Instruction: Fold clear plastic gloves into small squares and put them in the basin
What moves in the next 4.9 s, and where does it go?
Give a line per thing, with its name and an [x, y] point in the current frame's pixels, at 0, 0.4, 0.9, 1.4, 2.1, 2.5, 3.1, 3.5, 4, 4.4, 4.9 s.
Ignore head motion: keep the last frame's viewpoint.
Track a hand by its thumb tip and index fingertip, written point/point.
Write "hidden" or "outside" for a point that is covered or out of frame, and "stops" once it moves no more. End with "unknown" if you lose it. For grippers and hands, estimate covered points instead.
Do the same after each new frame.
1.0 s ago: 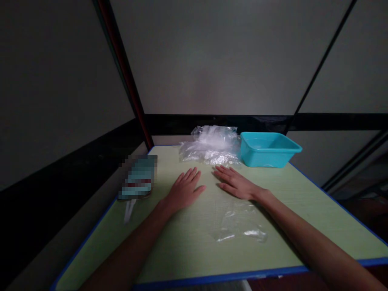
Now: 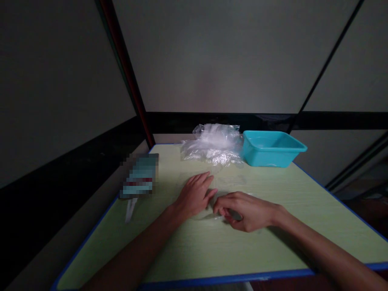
clear plastic glove: [220, 196] [220, 196] [220, 198] [225, 203] [226, 202] [225, 203] [225, 204] [222, 205] stops
left hand: [215, 191]/[214, 179] [213, 191]/[215, 181] [215, 194]/[216, 181] [231, 231]/[236, 198] [219, 208]/[221, 185] [218, 194]/[214, 176] [210, 192]/[206, 175] [197, 193]/[193, 176] [197, 193]/[194, 176] [189, 180]/[185, 168] [236, 195]/[229, 177]
right hand: [234, 220]/[219, 221] [229, 217]/[215, 206] [239, 229]/[218, 211] [234, 176]/[232, 174] [238, 175]/[235, 174] [226, 178]/[217, 168] [215, 182]/[213, 170] [219, 179]/[215, 168] [223, 178]/[219, 167] [236, 168]/[230, 160] [233, 194]/[231, 178]

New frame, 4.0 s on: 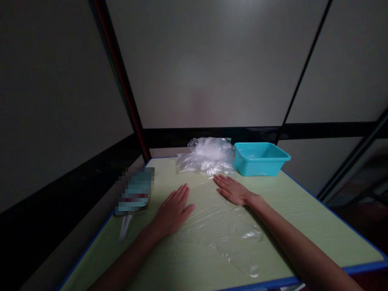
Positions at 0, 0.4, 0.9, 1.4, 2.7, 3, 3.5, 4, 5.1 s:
left hand: [193, 206]/[189, 189] [185, 193]/[181, 181] [230, 206]/[223, 188] [208, 206]/[208, 191] [200, 204]/[196, 188] unknown
right hand: [217, 190]/[213, 179] [229, 179]/[224, 171] [227, 205]/[225, 189] [228, 205]/[225, 189] [225, 210]/[221, 191] [230, 209]/[227, 191] stops

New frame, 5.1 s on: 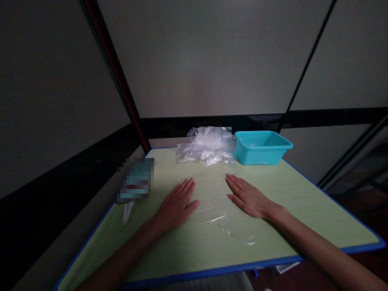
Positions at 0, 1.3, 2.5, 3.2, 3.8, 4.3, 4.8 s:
left hand: [198, 203]/[196, 184] [193, 205]/[191, 185] [187, 195]/[184, 175] [213, 221]/[209, 189] [183, 212]/[184, 186] [201, 197]/[210, 195] [200, 203]/[209, 203]
right hand: [229, 197]/[225, 179] [259, 213]/[246, 171] [251, 243]/[223, 189] [252, 244]/[225, 188] [254, 245]/[226, 190] [266, 257]/[253, 237] [265, 241]/[260, 247]

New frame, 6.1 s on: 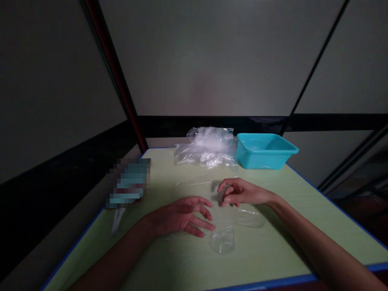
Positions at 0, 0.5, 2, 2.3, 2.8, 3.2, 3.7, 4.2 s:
left hand: [198, 210]/[210, 206] [198, 210]/[208, 209] [195, 212]/[208, 210] [198, 214]/[210, 212] [199, 221]/[209, 218] [203, 213]/[211, 204] [209, 230]/[220, 206] [180, 190]/[181, 186]
right hand: [226, 202]/[220, 195] [235, 256]/[215, 236] [224, 202]/[224, 200] [224, 221]/[223, 220] [233, 219]/[235, 217] [228, 179]/[226, 183] [226, 183]/[221, 185] [213, 172]/[214, 173]

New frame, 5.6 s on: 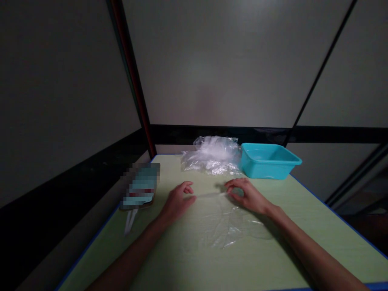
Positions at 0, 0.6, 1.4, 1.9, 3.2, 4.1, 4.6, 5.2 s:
clear plastic glove: [215, 217] [217, 215] [218, 217] [216, 216] [231, 220] [230, 225] [226, 223] [224, 222]
left hand: [192, 196]/[193, 185] [213, 214]/[212, 194] [196, 221]/[207, 205] [207, 247]/[226, 229] outside/[267, 242] [207, 202]/[216, 192] [203, 202]/[208, 199] [200, 200]/[207, 194]
right hand: [233, 194]/[226, 190] [213, 215]/[208, 192] [229, 191]/[221, 185] [229, 191]/[221, 186] [221, 205]/[208, 192] [243, 185]/[234, 177] [244, 183]/[236, 176] [241, 187]/[234, 181]

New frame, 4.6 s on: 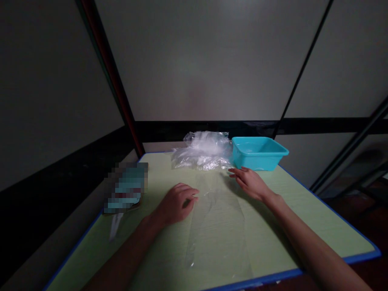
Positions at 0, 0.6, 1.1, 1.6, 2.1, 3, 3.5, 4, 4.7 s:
left hand: [194, 199]/[200, 196] [191, 198]/[198, 191] [202, 201]/[206, 184] [214, 216]/[211, 192] [205, 196]/[208, 179] [205, 178]/[218, 179] [180, 164]/[205, 167] [184, 164]/[209, 170] [186, 166]/[211, 175]
right hand: [235, 177]/[228, 171] [232, 181]/[225, 176] [216, 196]/[208, 183] [210, 208]/[206, 188] [232, 176]/[221, 166] [225, 182]/[218, 167] [223, 201]/[219, 196] [261, 277]/[252, 268] [261, 268]/[259, 270]

